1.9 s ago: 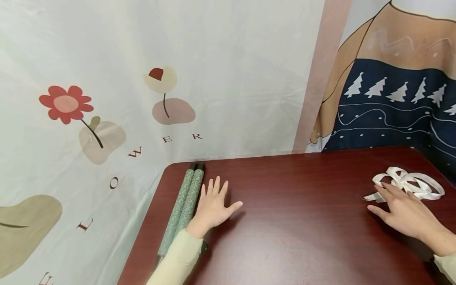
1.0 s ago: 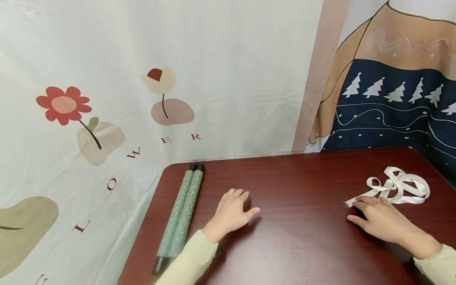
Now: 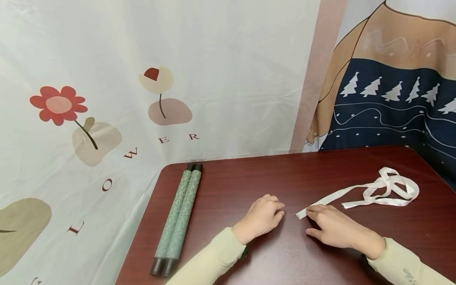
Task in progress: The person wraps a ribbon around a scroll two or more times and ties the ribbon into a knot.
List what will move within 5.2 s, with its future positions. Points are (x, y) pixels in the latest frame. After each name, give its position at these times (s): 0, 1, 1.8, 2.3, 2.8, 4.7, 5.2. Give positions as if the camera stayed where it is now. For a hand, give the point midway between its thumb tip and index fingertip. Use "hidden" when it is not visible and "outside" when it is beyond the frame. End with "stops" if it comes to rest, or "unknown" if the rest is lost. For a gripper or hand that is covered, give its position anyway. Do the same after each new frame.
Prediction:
white ribbon: (380, 188) (370, 191) (355, 192) (352, 196) (348, 200) (341, 199) (340, 200)
left hand: (279, 211) (270, 219) (248, 218) (233, 215) (222, 212) (191, 202) (191, 201)
right hand: (301, 223) (301, 216) (339, 200) (360, 200) (377, 204) (413, 202) (358, 205)

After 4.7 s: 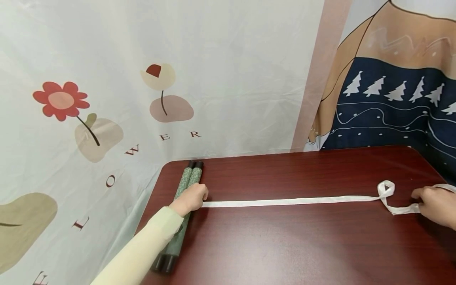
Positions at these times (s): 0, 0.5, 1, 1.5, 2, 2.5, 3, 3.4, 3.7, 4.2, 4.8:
green rolled scroll: (182, 211) (182, 211) (182, 211) (182, 211) (180, 210) (181, 206) (194, 199) (216, 198) (229, 199) (255, 203) (277, 207)
left hand: (191, 200) (192, 198) (196, 185) (183, 182) (180, 193) (180, 187) (190, 179) (211, 174) (224, 172) (245, 175) (266, 180)
right hand: (415, 203) (359, 205) (354, 210) stops

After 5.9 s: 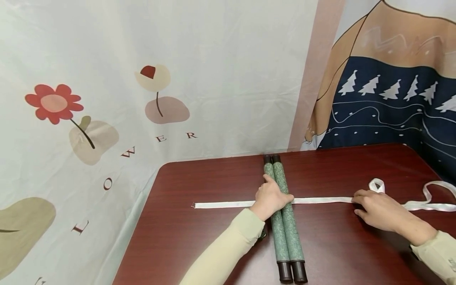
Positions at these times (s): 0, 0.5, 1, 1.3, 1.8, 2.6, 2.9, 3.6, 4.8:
white ribbon: (334, 199) (334, 199) (334, 199) (334, 199) (333, 201) (324, 199) (317, 200) (308, 200) (298, 201)
left hand: (273, 184) (274, 186) (264, 191) (254, 201) (250, 207) (220, 206) (208, 204) (181, 204) (151, 211)
right hand: (349, 208) (349, 208) (349, 208) (348, 207) (348, 207) (356, 202) (357, 201) (360, 202) (363, 202)

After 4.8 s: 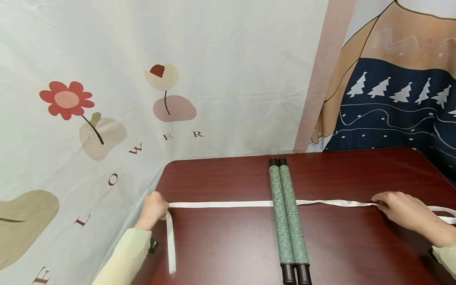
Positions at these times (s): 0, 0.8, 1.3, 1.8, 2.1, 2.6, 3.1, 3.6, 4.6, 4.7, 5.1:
white ribbon: (303, 203) (303, 202) (303, 202) (303, 204) (301, 202) (300, 203) (300, 201) (299, 197) (286, 187) stops
left hand: (156, 207) (236, 202) (245, 212) (241, 209) (244, 201) (251, 189) (251, 184) (269, 183) (290, 191) stops
right hand: (369, 206) (347, 207) (348, 210) (348, 207) (343, 201) (335, 187) (321, 181) (301, 179) (279, 175) (280, 175) (287, 184)

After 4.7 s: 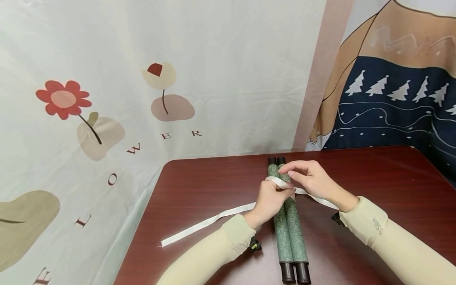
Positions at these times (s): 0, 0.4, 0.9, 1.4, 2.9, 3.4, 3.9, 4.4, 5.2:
white ribbon: (285, 186) (286, 187) (288, 189) (293, 192) (304, 187) (302, 191) (299, 190) (292, 190) (289, 188)
left hand: (289, 190) (288, 191) (287, 193) (283, 192) (280, 190) (282, 188) (285, 186) (286, 184) (278, 186)
right hand: (279, 174) (286, 182) (288, 193) (312, 200) (388, 175) (353, 176) (299, 194) (284, 192) (284, 188)

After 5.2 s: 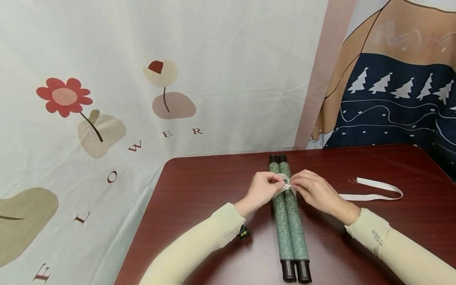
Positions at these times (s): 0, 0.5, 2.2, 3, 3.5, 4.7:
left hand: (279, 184) (281, 200) (282, 197) (280, 196) (271, 197) (226, 193)
right hand: (286, 186) (285, 187) (284, 188) (287, 188) (295, 186) (329, 175)

